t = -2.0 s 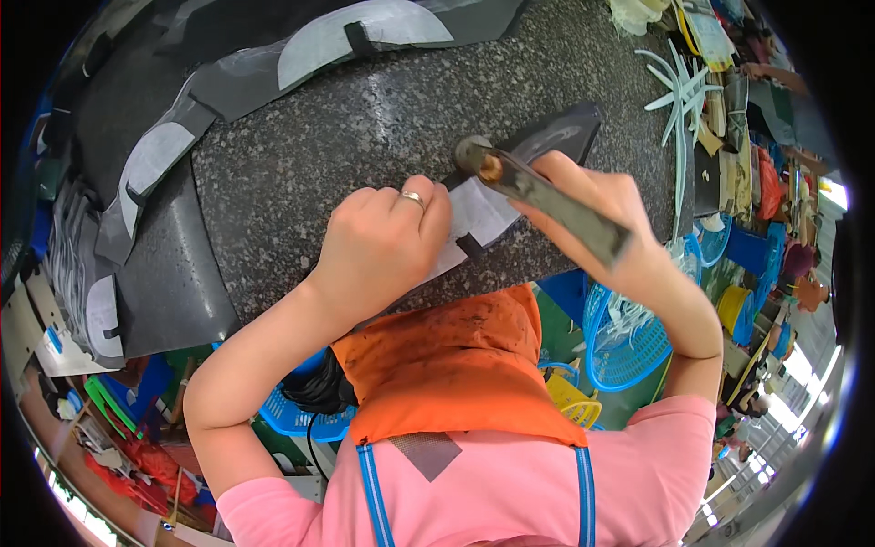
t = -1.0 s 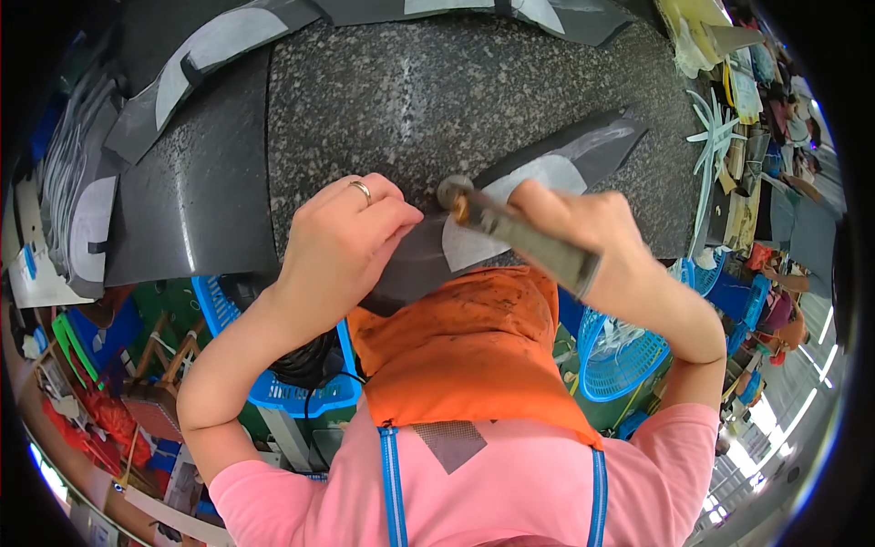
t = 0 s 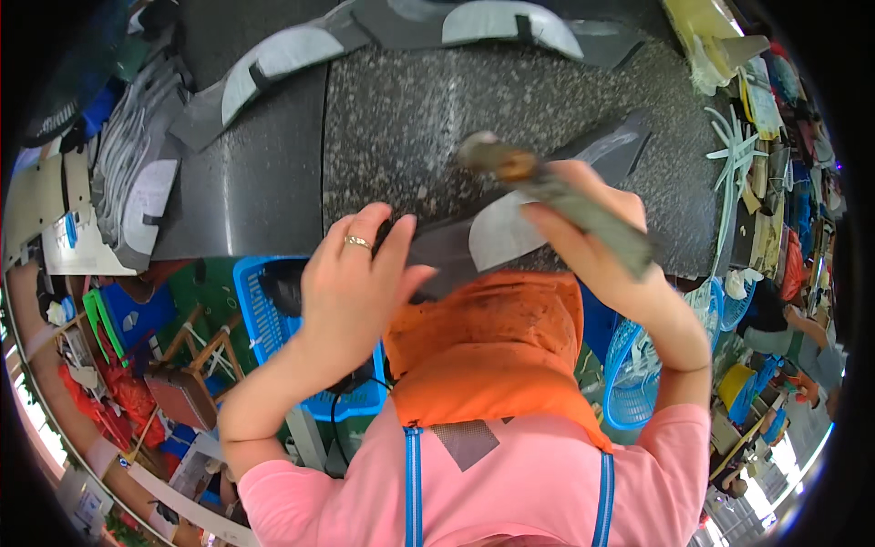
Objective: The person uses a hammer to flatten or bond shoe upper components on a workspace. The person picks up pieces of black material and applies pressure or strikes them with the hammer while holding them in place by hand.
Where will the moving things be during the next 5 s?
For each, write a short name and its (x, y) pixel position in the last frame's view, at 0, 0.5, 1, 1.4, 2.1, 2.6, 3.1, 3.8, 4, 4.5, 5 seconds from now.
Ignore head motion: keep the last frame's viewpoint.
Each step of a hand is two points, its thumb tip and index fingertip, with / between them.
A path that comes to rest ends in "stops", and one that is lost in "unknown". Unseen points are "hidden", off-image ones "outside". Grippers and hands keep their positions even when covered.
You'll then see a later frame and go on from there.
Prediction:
hammer with wooden handle: (550, 194) (661, 209) (646, 198) (613, 221) (585, 216) (636, 203) (623, 214) (636, 202) (623, 212) (563, 241) (529, 235)
black shoe upper piece with white patch: (526, 222) (541, 46) stops
black shoe upper piece with white patch: (273, 62) (273, 62) (463, 259) (470, 224) (474, 238) (520, 231) (550, 227) (559, 222) (557, 222) (535, 228) (518, 234)
left hand: (425, 278)/(421, 225) (393, 21)/outside (480, 235)/(475, 215) (524, 197)/(540, 183) (496, 221)/(518, 205) (535, 188)/(512, 181) (526, 206)/(545, 198) (517, 193)/(539, 182) (519, 204)/(534, 189) (482, 215)/(494, 201) (440, 233)/(445, 220)
right hand: (529, 219)/(541, 190) (635, 208)/(642, 183) (621, 208)/(632, 196) (617, 239)/(630, 231) (595, 224)/(609, 209) (619, 220)/(627, 205) (621, 220)/(632, 204) (624, 216)/(629, 202) (610, 217)/(624, 206) (566, 230)/(577, 214) (533, 240)/(554, 223)

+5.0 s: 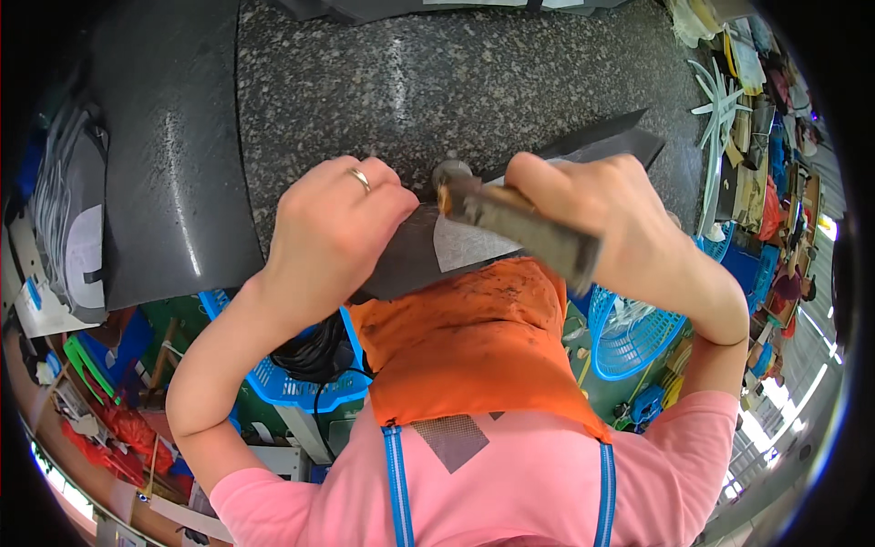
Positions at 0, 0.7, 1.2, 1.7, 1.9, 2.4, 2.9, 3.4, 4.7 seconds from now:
hammer with wooden handle: (506, 222) (452, 244) (448, 201) (715, 154) (688, 133) (556, 150) (570, 167) (604, 195) (570, 196)
black shoe upper piece with white patch: (492, 222) (475, 229) (484, 232) outside outside stops
stack of black shoe upper pieces: (78, 232) (78, 232) (78, 232) (78, 232) (78, 232) (96, 231) (121, 156) stops
black shoe upper piece with white patch: hidden hidden hidden hidden hidden hidden (411, 239) (443, 219) (431, 222)
left hand: (400, 228)/(405, 214) (339, 241)/(336, 228) (357, 257)/(355, 222) outside (146, 109)/(97, 96) (171, 211)/(151, 213) (492, 189)/(478, 174) (516, 162)/(527, 148) (464, 203)/(469, 156)
right hand: (510, 227)/(535, 206) (470, 242)/(492, 214) (451, 216)/(478, 192) (684, 143)/(678, 145) (654, 132)/(659, 103) (536, 154)/(547, 121) (553, 203)/(564, 170) (615, 213)/(624, 194) (586, 198)/(596, 188)

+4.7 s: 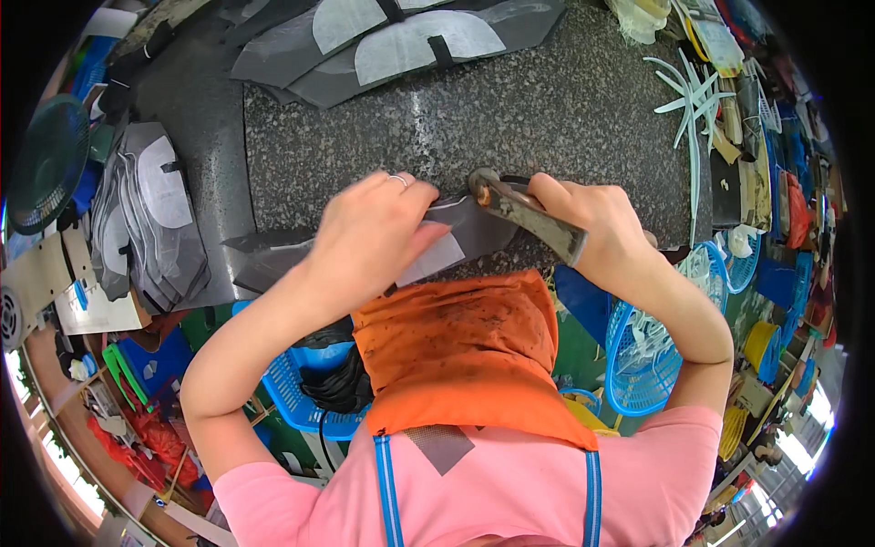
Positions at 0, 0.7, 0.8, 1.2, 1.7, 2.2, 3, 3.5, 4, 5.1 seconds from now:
hammer with wooden handle: (522, 215) (495, 223) (487, 234) (572, 186) (553, 187) (534, 195) (438, 240) (401, 246) (354, 267) (574, 135)
stack of black shoe upper pieces: (155, 212) (155, 212) (155, 212) (155, 212) (155, 212) (155, 212) (155, 212) (155, 212) (155, 212) (174, 206)
black shoe upper piece with white patch: (396, 249) (403, 263) (410, 260) (466, 224) (480, 216) (472, 217) (440, 227) (436, 228) (446, 224) outside
left hand: (424, 231)/(425, 191) (404, 241)/(409, 225) (410, 241)/(408, 233) (468, 188)/(464, 171) (456, 201)/(466, 186) (421, 207)/(433, 193) (357, 247)/(357, 239) (327, 256)/(322, 241) (329, 280)/(327, 263) (174, 173)/(138, 175)
right hand: (540, 215)/(546, 202) (499, 221)/(529, 212) (494, 226)/(522, 217) (568, 191)/(579, 181) (554, 196)/(559, 180) (513, 197)/(534, 186) (445, 239)/(457, 218) (407, 246)/(426, 225) (366, 257)/(397, 235) (549, 133)/(562, 117)

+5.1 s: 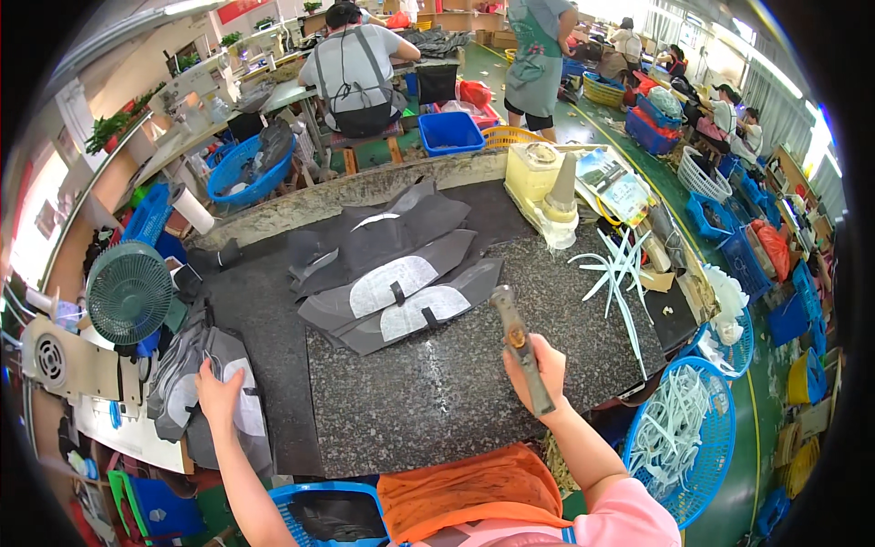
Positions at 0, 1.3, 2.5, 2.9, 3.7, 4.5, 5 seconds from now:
hammer with wooden handle: (520, 349) (437, 413) (482, 354) (506, 365) (547, 399) (527, 411) (551, 389)
stack of black shoe upper pieces: (232, 397) (379, 432) (311, 459) (216, 405) stops
black shoe upper piece with white patch: hidden hidden (447, 446) (447, 446) (444, 425) (447, 421) (457, 426)
left hand: (236, 372)/(202, 359) (438, 471)/(435, 454) (310, 462)/(296, 441) (237, 390)/(221, 361) (489, 412)/(485, 400) (460, 432)/(473, 419) (469, 417)/(461, 409)
right hand: (504, 353)/(509, 340) (454, 420)/(457, 403) (470, 386)/(467, 389) (498, 395)/(494, 400) (548, 407)/(547, 378) (537, 415)/(540, 399) (547, 405)/(551, 393)

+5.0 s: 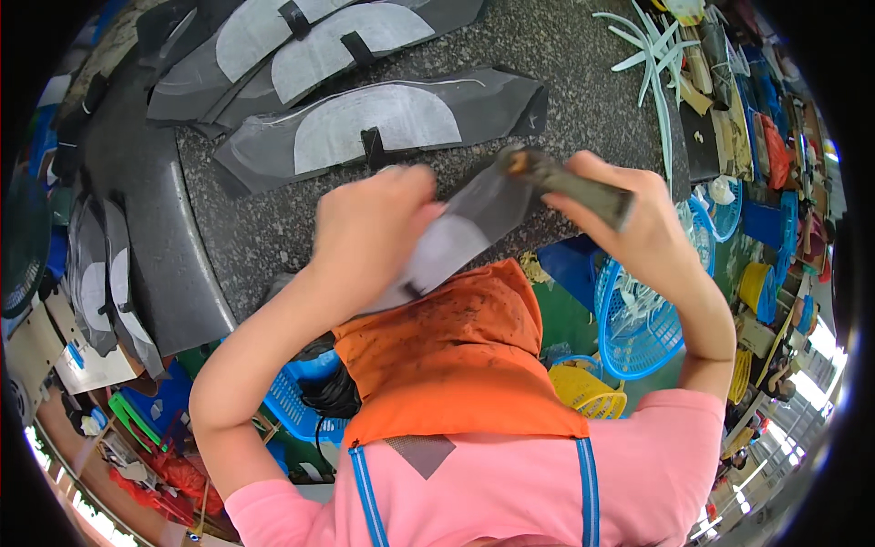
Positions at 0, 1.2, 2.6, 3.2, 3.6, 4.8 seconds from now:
hammer with wooden handle: (563, 185) (550, 210) (416, 288) (395, 277) (400, 270) (655, 105)
black shoe upper piece with white patch: (417, 263) (489, 216) (416, 245) (420, 250) (431, 246) (467, 221)
left hand: (431, 209)/(419, 197) (445, 216)/(454, 199) (340, 278)/(335, 266) (333, 283)/(322, 274) (328, 272)/(323, 267) (439, 239)/(462, 163)
right hand: (557, 209)/(562, 190) (546, 219)/(558, 198) (435, 272)/(443, 251) (409, 276)/(421, 249) (418, 273)/(424, 248) (608, 102)/(609, 100)

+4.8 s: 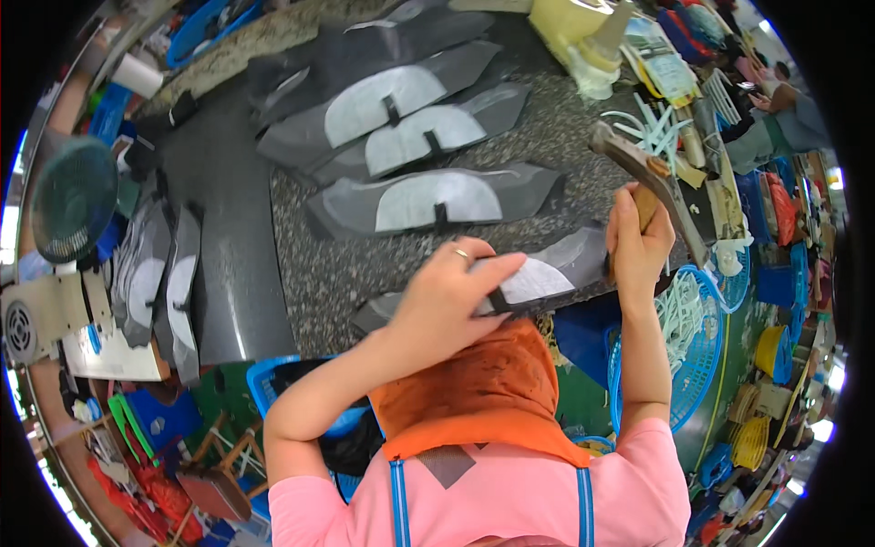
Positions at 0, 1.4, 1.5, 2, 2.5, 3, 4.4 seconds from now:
hammer with wooden handle: (648, 189) (550, 233) (547, 237) (546, 242) (557, 272) (541, 273) (558, 248)
black shoe upper piece with white patch: (437, 200) (462, 318) (459, 318) (458, 320) (435, 303) (436, 309) (488, 288)
black shoe upper piece with white patch: (506, 284) (429, 135) stops
left hand: (482, 300)/(507, 238) (489, 293)/(496, 261) (495, 299)/(500, 269) (480, 299)/(488, 290) (486, 258)/(486, 250) (471, 275)/(482, 262) (471, 266)/(483, 255)
right hand: (613, 191)/(615, 190) (526, 280)/(525, 245) (526, 283)/(525, 251) (525, 282)/(529, 263) (569, 287)/(577, 269) (551, 278)/(567, 264) (560, 259)/(567, 245)

